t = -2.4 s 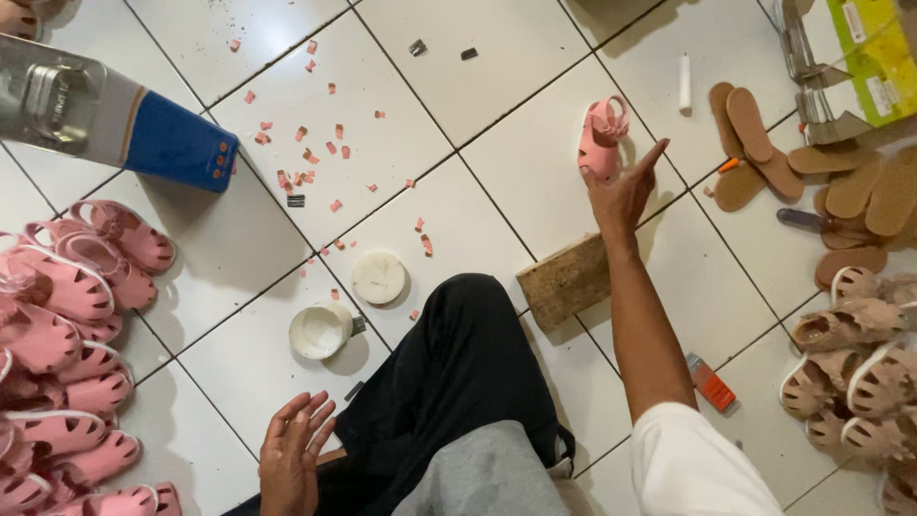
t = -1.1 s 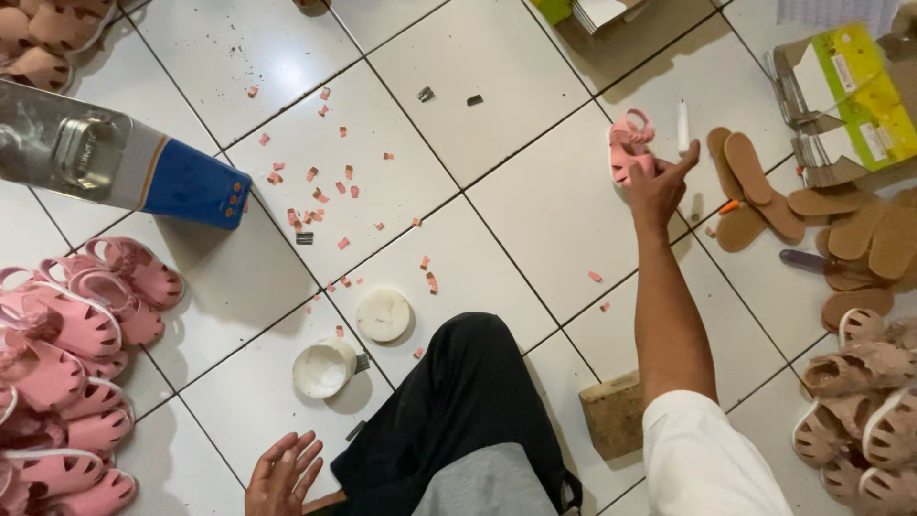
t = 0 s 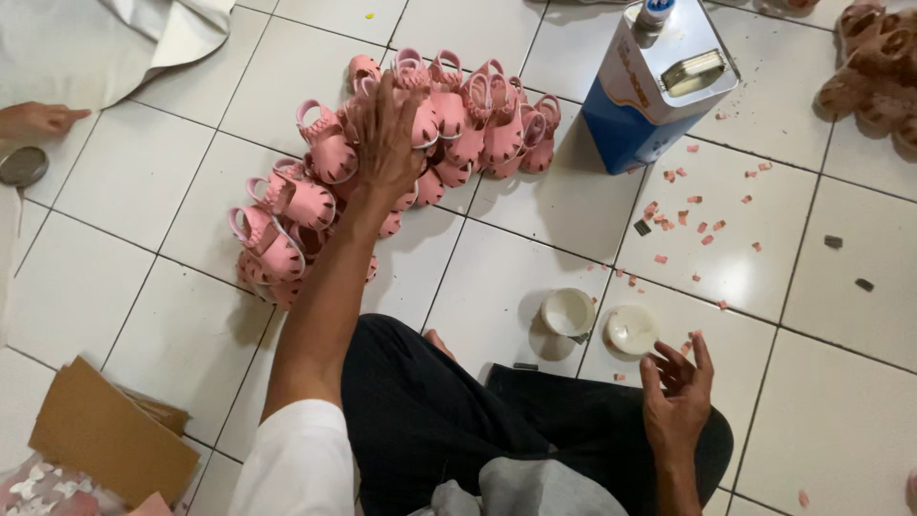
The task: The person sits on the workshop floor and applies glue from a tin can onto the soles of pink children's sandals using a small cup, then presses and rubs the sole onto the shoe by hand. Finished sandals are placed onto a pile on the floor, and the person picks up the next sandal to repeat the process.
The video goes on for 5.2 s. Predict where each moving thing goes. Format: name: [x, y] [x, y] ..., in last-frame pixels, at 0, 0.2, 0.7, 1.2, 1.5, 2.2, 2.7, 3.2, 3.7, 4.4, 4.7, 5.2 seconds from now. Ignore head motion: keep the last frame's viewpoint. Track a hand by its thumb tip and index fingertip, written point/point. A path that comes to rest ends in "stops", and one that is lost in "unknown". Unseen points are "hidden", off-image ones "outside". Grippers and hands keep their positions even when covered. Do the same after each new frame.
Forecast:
pink child's sandal: [417, 115] [484, 197] [616, 439] [580, 388] [588, 377] [552, 370] [505, 342] [507, 342] [533, 374] [536, 387] stops
left hand: [420, 131]/[409, 69] [478, 253]/[484, 186] [584, 439]/[606, 381] [578, 426]/[581, 361] [575, 420]/[577, 373] [549, 387]/[556, 360] [502, 351]/[504, 329] [508, 359]/[512, 329] [538, 398]/[549, 362] [537, 407]/[553, 370] [534, 408]/[551, 369] [532, 405]/[546, 365]
right hand: [645, 360]/[698, 332] [598, 335]/[635, 300] [640, 432]/[711, 410] [594, 409]/[698, 378] [590, 389]/[668, 345] [610, 353]/[637, 321] [545, 325]/[566, 304] [564, 339]/[577, 336] [557, 378]/[569, 363] [561, 384]/[572, 376] [557, 390]/[560, 367] [555, 392]/[590, 361]

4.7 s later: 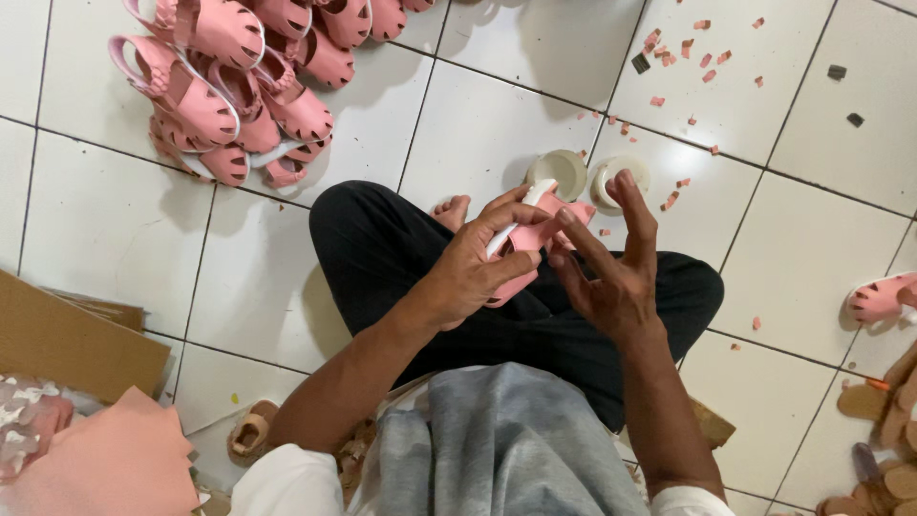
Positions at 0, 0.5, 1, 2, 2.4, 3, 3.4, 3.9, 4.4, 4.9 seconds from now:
pink child's sandal: [533, 241] [531, 237] [537, 237] [460, 208] [463, 196] [459, 172] [470, 172] [474, 179] [465, 181] [471, 196]
left hand: [533, 263]/[550, 221] [532, 260]/[546, 218] [527, 239]/[532, 189] [430, 206]/[443, 172] [432, 188]/[455, 172] [447, 161]/[446, 161] [466, 162]/[454, 152] [474, 176]/[453, 158] [460, 173]/[443, 162] [463, 201]/[456, 164]
right hand: [554, 245]/[562, 217] [553, 246]/[598, 206] [592, 226]/[646, 190] [541, 201]/[562, 168] [535, 196]/[556, 181] [550, 253]/[548, 227] [524, 242]/[511, 207] [510, 238]/[507, 216] [527, 272]/[515, 239] [532, 197]/[552, 178]

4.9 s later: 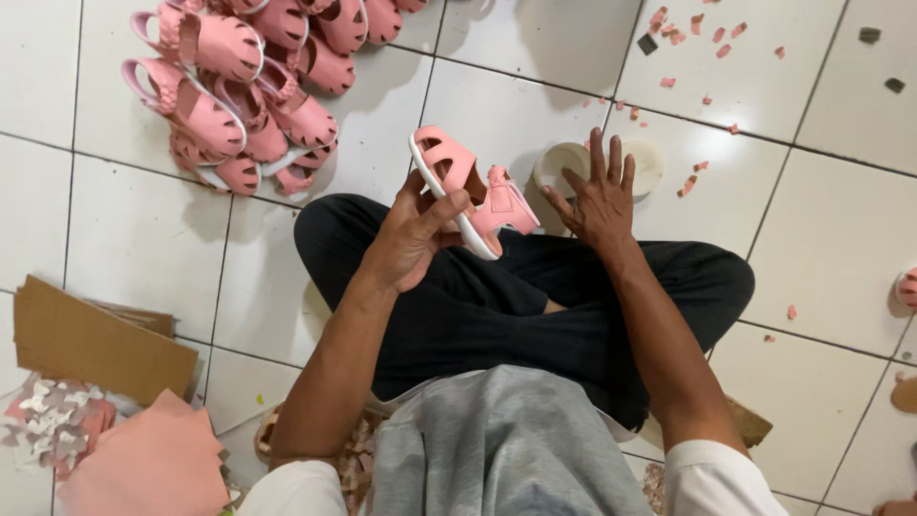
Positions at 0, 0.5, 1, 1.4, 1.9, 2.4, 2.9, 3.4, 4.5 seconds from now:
pink child's sandal: [468, 191] [468, 184] [478, 191] [481, 208] [517, 266] [621, 258] [876, 220] [861, 217] [899, 252]
left hand: [458, 196]/[454, 160] [461, 185]/[455, 164] [474, 194]/[456, 173] [489, 235]/[464, 174] [512, 259]/[523, 224] [601, 225]/[601, 193] [638, 202]/[623, 185] [593, 186]/[589, 179] outside
right hand: [541, 190]/[561, 169] [551, 245]/[549, 226] [513, 247]/[517, 234] [548, 245]/[567, 203] [530, 271]/[544, 232] [670, 270]/[717, 218] [864, 227]/[908, 209] [824, 218]/[907, 253] [720, 244]/[779, 248]

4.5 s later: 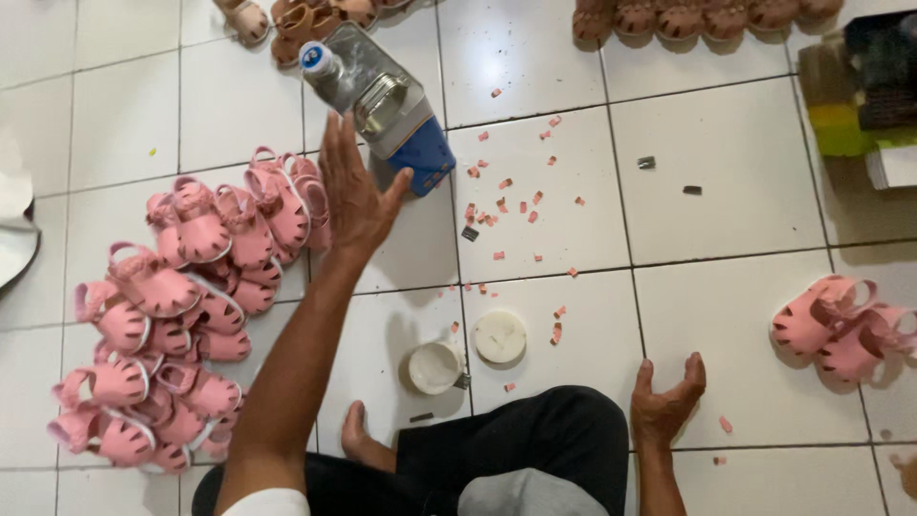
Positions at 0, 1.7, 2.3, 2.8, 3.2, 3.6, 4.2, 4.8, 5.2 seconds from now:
pink child's sandal: [106, 434] [106, 434] [106, 434] [106, 434] [122, 416] [344, 420] [360, 438] [379, 418] [359, 427]
blue and silver glue tin: [384, 112] outside outside outside stops
left hand: [408, 178]/[350, 121] outside outside [78, 497]/[17, 496] [117, 425]/[112, 403] [277, 445]/[277, 398] [329, 416]/[366, 369] [376, 437]/[372, 400] [354, 441]/[352, 409]

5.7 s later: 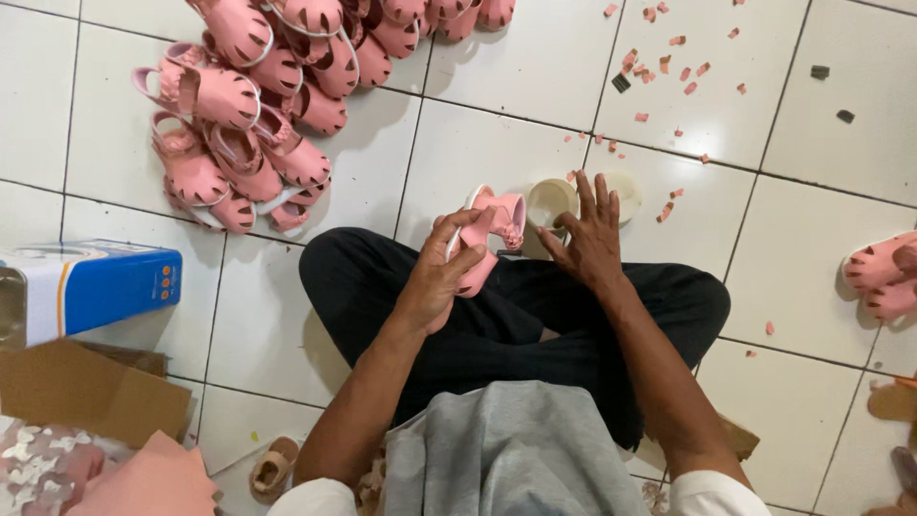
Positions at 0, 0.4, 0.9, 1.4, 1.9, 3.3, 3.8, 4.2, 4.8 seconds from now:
pink child's sandal: [486, 236] [510, 250] [513, 260] [514, 264] [514, 259] [505, 243] [462, 209] [455, 196] [462, 201]
left hand: [482, 251]/[483, 218] [507, 269]/[512, 230] [513, 279]/[517, 239] [516, 284]/[522, 244] [514, 283]/[513, 231] [504, 286]/[482, 211] [448, 221]/[460, 202] [439, 206]/[445, 203] [452, 212]/[444, 195]
right hand: [538, 232]/[555, 221] [563, 260]/[539, 237] [564, 252]/[537, 233] [559, 253]/[538, 236] [556, 256]/[583, 208] [536, 249]/[551, 204] [534, 229]/[544, 197] [543, 237]/[555, 231] [518, 264]/[500, 233]

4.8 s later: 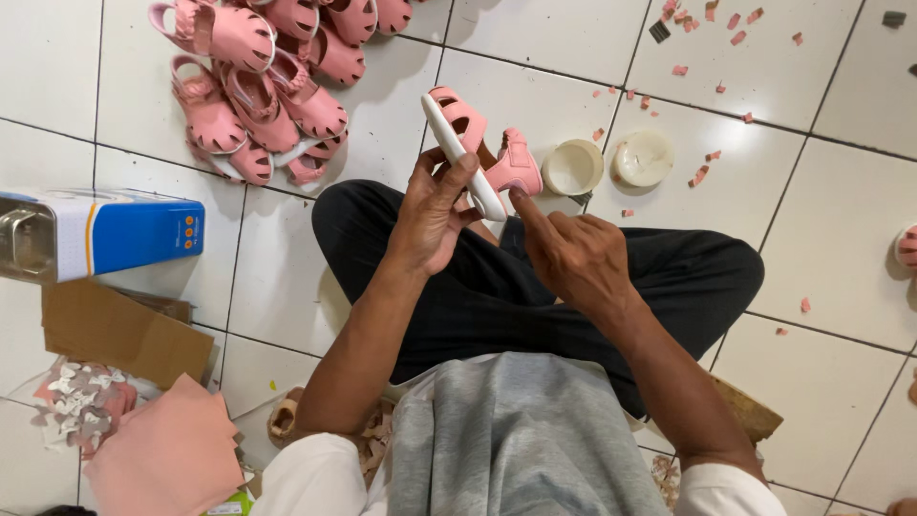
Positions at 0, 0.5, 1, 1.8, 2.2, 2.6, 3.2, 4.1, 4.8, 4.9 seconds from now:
pink child's sandal: [479, 152] [479, 161] [478, 166] [467, 177] [464, 175] [478, 184] [481, 192] [517, 257] [857, 165] [886, 174]
left hand: [466, 160]/[460, 147] [468, 169]/[465, 156] [465, 177]/[464, 163] [450, 183]/[451, 172] [455, 181]/[451, 171] [471, 191]/[461, 175] [475, 200]/[463, 181] [518, 242]/[527, 219] [482, 194]/[488, 184] [474, 194]/[478, 186]
right hand: [533, 220]/[516, 184] [523, 224]/[511, 187] [517, 232]/[511, 199] [565, 194]/[576, 189] [548, 243]/[549, 221] [516, 243]/[512, 216] [509, 249]/[517, 235] [541, 270]/[541, 219] [876, 171]/outside [903, 197]/outside

